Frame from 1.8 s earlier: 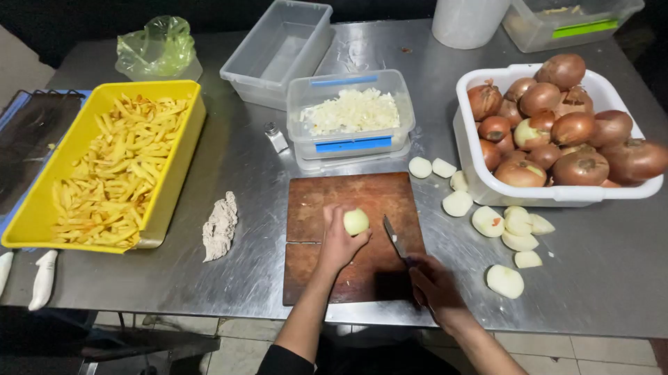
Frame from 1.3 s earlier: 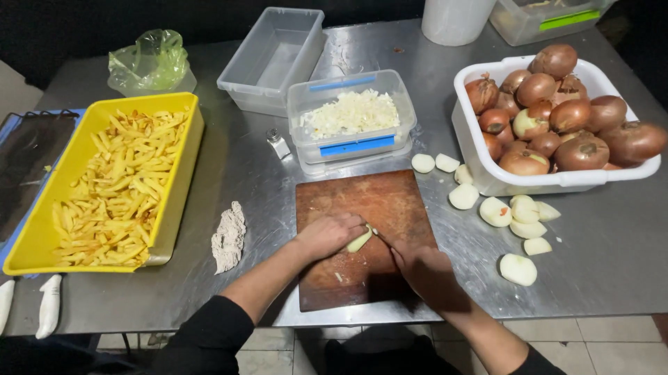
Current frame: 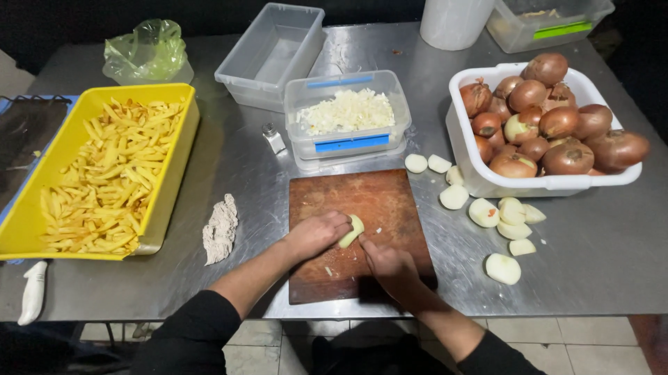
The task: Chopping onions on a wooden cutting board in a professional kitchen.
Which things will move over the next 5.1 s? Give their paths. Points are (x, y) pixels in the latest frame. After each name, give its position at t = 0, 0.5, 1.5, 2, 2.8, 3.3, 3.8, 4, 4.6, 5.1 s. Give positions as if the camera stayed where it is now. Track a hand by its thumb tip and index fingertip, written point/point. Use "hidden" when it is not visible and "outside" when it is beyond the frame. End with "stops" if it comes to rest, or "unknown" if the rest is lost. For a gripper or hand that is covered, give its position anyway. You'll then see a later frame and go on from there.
dark-handled paring knife: (362, 237) (358, 239) (356, 252) (352, 243) (347, 250) (393, 282) (376, 248) (371, 242) (389, 279) (403, 261)
peeled yellowish onion half: (352, 230) (350, 233) (348, 229) (348, 231) (345, 229) (349, 237) (358, 239) (356, 233) (319, 218) (324, 220)
small onion wedge: hidden hidden hidden hidden hidden hidden hidden hidden (359, 234) (339, 254)
left hand: (338, 237)/(347, 229) (336, 242)/(345, 235) (332, 243)/(340, 237) (331, 243)/(337, 239) (330, 248)/(336, 241) (336, 245)/(366, 219) (356, 259)/(354, 236) (353, 254)/(350, 237) (352, 234)/(363, 219) (344, 267)/(341, 248)
right hand: (369, 254)/(364, 239) (367, 248)/(361, 233) (365, 264)/(357, 243) (360, 250)/(353, 231) (356, 271)/(349, 245) (410, 311)/(405, 288) (388, 267)/(381, 250) (386, 260)/(374, 237) (419, 297)/(408, 279) (417, 286)/(412, 267)

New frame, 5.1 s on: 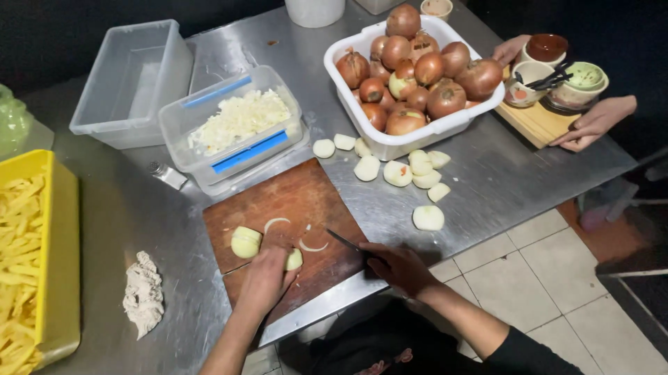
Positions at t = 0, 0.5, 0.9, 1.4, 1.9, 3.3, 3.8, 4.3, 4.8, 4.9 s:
dark-handled paring knife: (352, 246) (361, 241) (368, 240) (338, 232) (339, 238) (314, 259) (341, 264) (305, 258) (309, 263) (303, 261)
small onion wedge: (293, 259) (311, 259) (311, 259) hidden hidden (303, 260) (302, 259) (297, 265) stops
left hand: (298, 271)/(289, 254) (289, 211)/(289, 210) (336, 246)/(332, 233) (329, 234)/(324, 228) (328, 238)/(321, 235) (296, 270)/(303, 251) (302, 271)/(299, 253) (297, 269)/(290, 260) (294, 270)/(285, 262) (295, 271)/(285, 264)
right hand: (371, 265)/(362, 248) (381, 262)/(374, 243) (385, 263)/(383, 243) (357, 252)/(343, 232) (361, 254)/(342, 233) (343, 270)/(317, 257) (372, 267)/(350, 251) (326, 273)/(310, 257) (337, 285)/(320, 267) (330, 281)/(311, 263)

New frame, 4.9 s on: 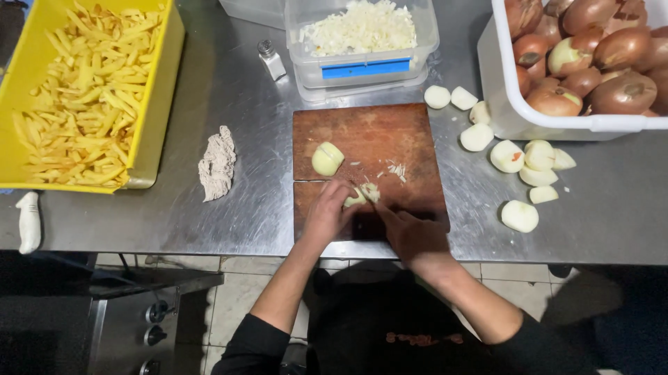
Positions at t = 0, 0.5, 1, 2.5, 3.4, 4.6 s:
dark-handled paring knife: (367, 198) (365, 205) (365, 204) (362, 177) (400, 209) (414, 190)
peeled yellowish onion half: (328, 158) (328, 158) (328, 158) (332, 185) (359, 177) (317, 173)
left hand: (358, 205)/(352, 194) (356, 204)/(351, 194) (354, 207)/(349, 201) (343, 199)/(325, 176) (345, 183)/(351, 174) (381, 200)/(370, 180)
right hand: (387, 227)/(375, 203) (385, 227)/(374, 207) (385, 231)/(373, 206) (381, 198)/(386, 192) (424, 233)/(420, 217) (435, 215)/(426, 189)

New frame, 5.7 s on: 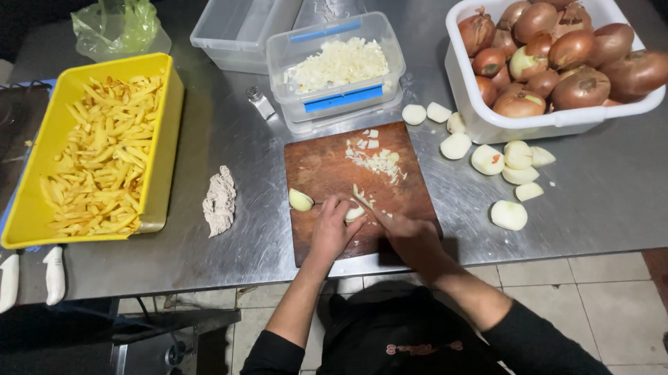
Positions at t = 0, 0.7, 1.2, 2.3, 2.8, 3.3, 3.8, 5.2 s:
dark-handled paring knife: (367, 207) (362, 219) (362, 216) (363, 229) (348, 213) (352, 231) (384, 225) (356, 212)
peeled yellowish onion half: (301, 200) (301, 200) (301, 200) (301, 200) (301, 200) (309, 213) (315, 224) (342, 216)
left hand: (361, 219)/(354, 208) (356, 222)/(348, 213) (352, 219)/(345, 211) (347, 224)/(343, 218) (346, 225)/(343, 219) (314, 194)/(312, 187) (308, 233)/(316, 212) (336, 223)/(346, 205)
right hand: (388, 227)/(380, 208) (375, 233)/(365, 219) (387, 238)/(373, 222) (387, 247)/(370, 229) (376, 235)/(359, 217) (370, 238)/(373, 239) (404, 223)/(405, 218) (370, 229)/(355, 209)

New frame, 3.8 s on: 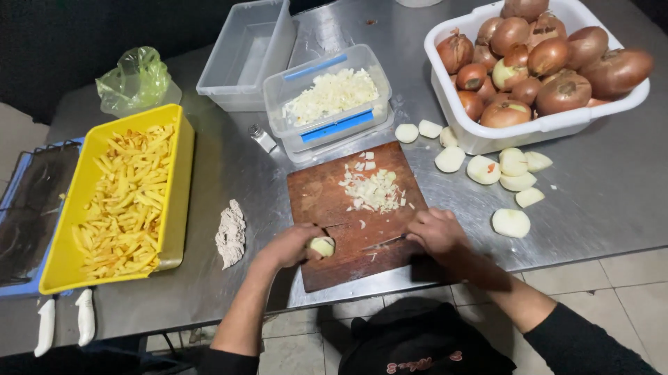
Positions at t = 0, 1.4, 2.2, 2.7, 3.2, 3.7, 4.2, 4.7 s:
dark-handled paring knife: (389, 242) (360, 231) (388, 235) (375, 236) (359, 229) (355, 221) (350, 228) (348, 233)
peeled yellowish onion half: (323, 246) (348, 236) (359, 232) (354, 234) (350, 238) (342, 237) (340, 236) (336, 238)
left hand: (316, 254)/(323, 233) (342, 244)/(351, 225) (369, 245)/(356, 227) (362, 237)/(354, 229) (357, 240)/(349, 229) (352, 242)/(339, 229) (347, 239)/(339, 230) (342, 240)/(335, 230)
right hand: (408, 239)/(409, 233) (375, 247)/(358, 228) (404, 257)/(389, 230) (391, 254)/(377, 235) (382, 252)/(363, 227) (376, 242)/(365, 222) (377, 255)/(362, 229) (373, 252)/(353, 235)

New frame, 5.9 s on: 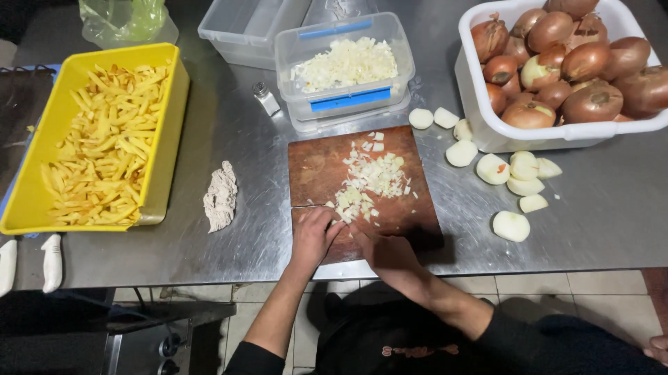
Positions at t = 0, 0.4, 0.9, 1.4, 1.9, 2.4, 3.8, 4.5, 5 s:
dark-handled paring knife: (348, 225) (344, 220) (377, 243) (344, 228) (383, 214) (375, 198) (361, 232) (354, 228) (351, 232)
peeled white onion half: (461, 153) (461, 153) (461, 153) (480, 156) (365, 192) (340, 217) (349, 227) stops
left hand: (343, 226)/(337, 219) (341, 226)/(335, 221) (335, 196)/(328, 193) (479, 170)/(478, 142) (376, 208)/(363, 168) (357, 229)/(330, 211) (337, 235)/(344, 221) (337, 243)/(341, 228) (336, 238)/(339, 228)
right hand: (366, 245)/(354, 225) (361, 238)/(349, 218) (404, 243)/(405, 238) (397, 232)/(395, 224) (400, 224)/(392, 214) (386, 214)/(390, 208) (377, 253)/(368, 229) (377, 250)/(363, 227) (370, 247)/(357, 226)

